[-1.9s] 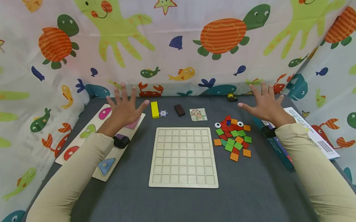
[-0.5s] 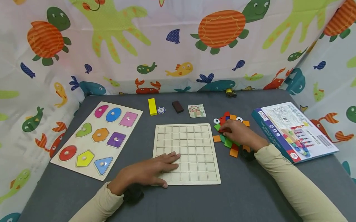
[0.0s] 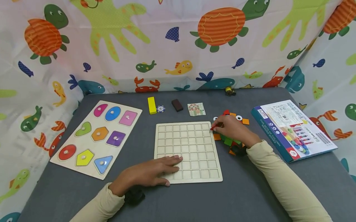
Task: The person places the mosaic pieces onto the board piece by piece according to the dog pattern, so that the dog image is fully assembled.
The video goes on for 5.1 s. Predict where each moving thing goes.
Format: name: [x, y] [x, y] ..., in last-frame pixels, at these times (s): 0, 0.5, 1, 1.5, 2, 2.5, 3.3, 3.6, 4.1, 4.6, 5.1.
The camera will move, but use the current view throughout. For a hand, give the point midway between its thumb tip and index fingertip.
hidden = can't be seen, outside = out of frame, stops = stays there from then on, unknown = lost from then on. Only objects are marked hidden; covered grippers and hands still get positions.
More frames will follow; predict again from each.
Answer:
red quarter-circle mosaic tile: [213, 128] [191, 127] [177, 128] [169, 127] stops
orange square mosaic tile: [217, 137] [217, 137] [217, 137] [217, 137] [217, 137] [217, 137] [217, 137] [216, 137] [215, 133] [197, 131] [184, 127]
right hand: [214, 129] [193, 126] [178, 126] [170, 125] [170, 127] [176, 121] [216, 133] [215, 136] [215, 131] [198, 128] [184, 124]

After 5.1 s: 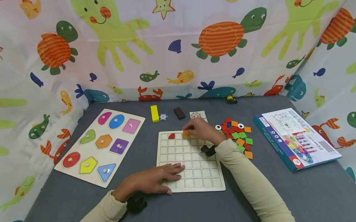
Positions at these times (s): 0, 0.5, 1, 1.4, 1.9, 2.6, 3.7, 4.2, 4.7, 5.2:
orange square mosaic tile: [186, 134] [178, 134] stops
red quarter-circle mosaic tile: [229, 136] [229, 136] [229, 136] [229, 136] [229, 136] [228, 136] [221, 134] [203, 134] [190, 134] [185, 135]
right hand: [186, 131] [179, 131] [178, 133] [183, 131] [206, 129] [229, 133] [220, 133] [203, 131] [190, 132] [184, 132]

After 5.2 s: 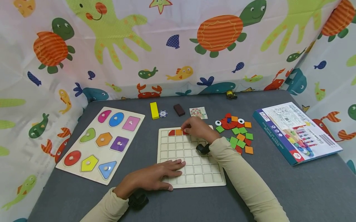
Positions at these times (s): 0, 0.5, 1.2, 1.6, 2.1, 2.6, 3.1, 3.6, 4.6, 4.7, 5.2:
red quarter-circle mosaic tile: [225, 125] [225, 125] [225, 125] [225, 125] [224, 125] [223, 120] [223, 120] [211, 121] [173, 133] [172, 134] [166, 137]
right hand: [184, 129] [187, 129] [210, 126] [225, 125] [225, 127] [226, 121] [225, 118] [211, 120] [177, 131] [175, 132] [167, 134]

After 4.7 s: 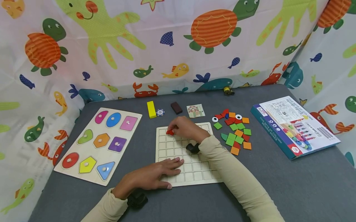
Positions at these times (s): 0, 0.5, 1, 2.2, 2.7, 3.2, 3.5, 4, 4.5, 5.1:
red quarter-circle mosaic tile: [170, 133] [163, 136] [162, 139] stops
right hand: [172, 130] [165, 133] [162, 138] [169, 130] [188, 125] [211, 124] [217, 124] [216, 125] [216, 125] [212, 121]

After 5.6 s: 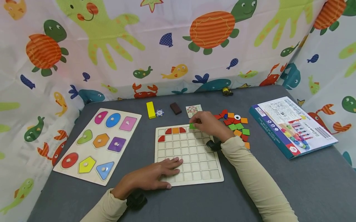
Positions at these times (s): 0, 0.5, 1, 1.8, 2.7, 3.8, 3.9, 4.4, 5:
green square mosaic tile: [192, 126] [175, 133] [162, 142] [161, 145] stops
right hand: [193, 124] [176, 131] [164, 139] [162, 143] [175, 132] [218, 123] [219, 122] [226, 120] [231, 121]

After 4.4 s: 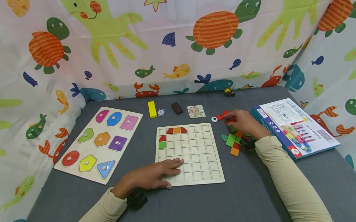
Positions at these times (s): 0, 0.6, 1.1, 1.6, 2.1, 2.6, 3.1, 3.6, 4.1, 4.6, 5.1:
red quarter-circle mosaic tile: [230, 121] [231, 121] [231, 120] [228, 122] [219, 122] [205, 125] [197, 126] [187, 132] [177, 138] [164, 150] [162, 153]
right hand: [227, 121] [232, 121] [232, 123] [229, 124] [219, 124] [204, 125] [196, 126] [186, 130] [178, 135] [165, 147] [163, 149]

